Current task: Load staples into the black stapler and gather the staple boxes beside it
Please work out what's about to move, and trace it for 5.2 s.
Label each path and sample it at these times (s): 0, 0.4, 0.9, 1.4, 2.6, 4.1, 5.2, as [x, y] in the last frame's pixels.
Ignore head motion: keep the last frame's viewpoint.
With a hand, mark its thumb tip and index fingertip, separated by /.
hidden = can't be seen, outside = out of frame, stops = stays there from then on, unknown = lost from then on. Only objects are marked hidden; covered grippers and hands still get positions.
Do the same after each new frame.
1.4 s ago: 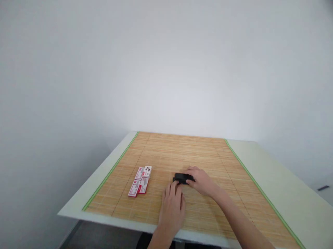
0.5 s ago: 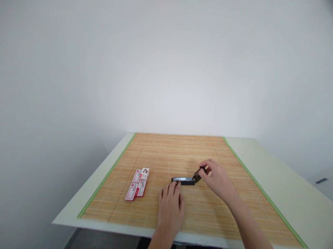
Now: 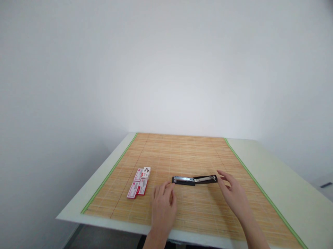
red and white staple box: [142, 187] [152, 189] [190, 203] [191, 202] [195, 203] [191, 203] [191, 204]
left hand: [170, 192]/[175, 184] [151, 194]/[154, 184] [189, 210]/[192, 190] [190, 208]/[194, 190] [189, 215]/[188, 200] [184, 209]/[184, 199] [180, 188]/[178, 181]
right hand: [220, 179]/[218, 172] [207, 197]/[205, 190] [202, 201]/[196, 204] [207, 202]/[199, 205] [201, 196]/[204, 207] [201, 202]/[202, 204] [192, 199]/[190, 198]

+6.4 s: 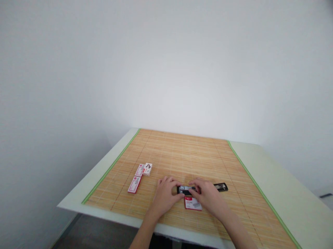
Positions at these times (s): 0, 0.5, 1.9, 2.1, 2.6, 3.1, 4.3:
black stapler: [201, 189] [200, 189] [204, 192] [205, 191] [204, 192] [197, 194] [197, 196]
red and white staple box: [193, 203] [193, 203] [193, 203] [194, 204] [175, 199] [190, 199] [191, 202]
left hand: [185, 196]/[183, 188] [185, 195]/[184, 187] [184, 193]/[184, 183] [197, 217]/[199, 194] [178, 215]/[178, 190] [194, 214]/[192, 191] [140, 181]/[138, 176]
right hand: [192, 189]/[190, 189] [198, 190]/[195, 188] [203, 190]/[203, 188] [204, 191]/[204, 191] [205, 191]/[203, 191] [198, 196]/[195, 194] [199, 196]/[198, 195]

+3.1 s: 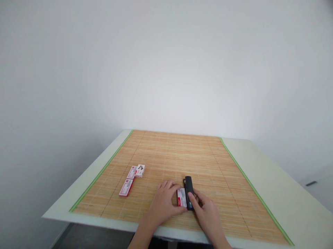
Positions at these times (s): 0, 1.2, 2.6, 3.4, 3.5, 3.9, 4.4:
white staple box with red border: [132, 172] [132, 172] [179, 198] [183, 198] stops
white staple box with red border: [126, 187] [127, 186] [130, 193] [130, 193] [131, 193] [144, 190] [180, 196]
left hand: [186, 213]/[185, 190] [132, 184]/[130, 179] [186, 217]/[180, 192] [164, 207]/[161, 183] [141, 201]/[141, 181] [147, 198]/[146, 185] [184, 209]/[179, 192]

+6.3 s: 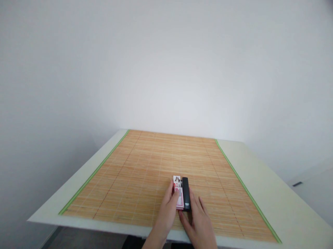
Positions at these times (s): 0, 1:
black stapler: [186, 194] [228, 195]
red and white staple box: [179, 204] [222, 203]
white staple box with red border: [179, 201] [222, 200]
white staple box with red border: [179, 197] [223, 198]
small white box with black picture: [177, 182] [216, 184]
left hand: [178, 189]/[175, 181] [230, 202]/[215, 182]
right hand: [184, 212]/[187, 191] [228, 214]/[228, 198]

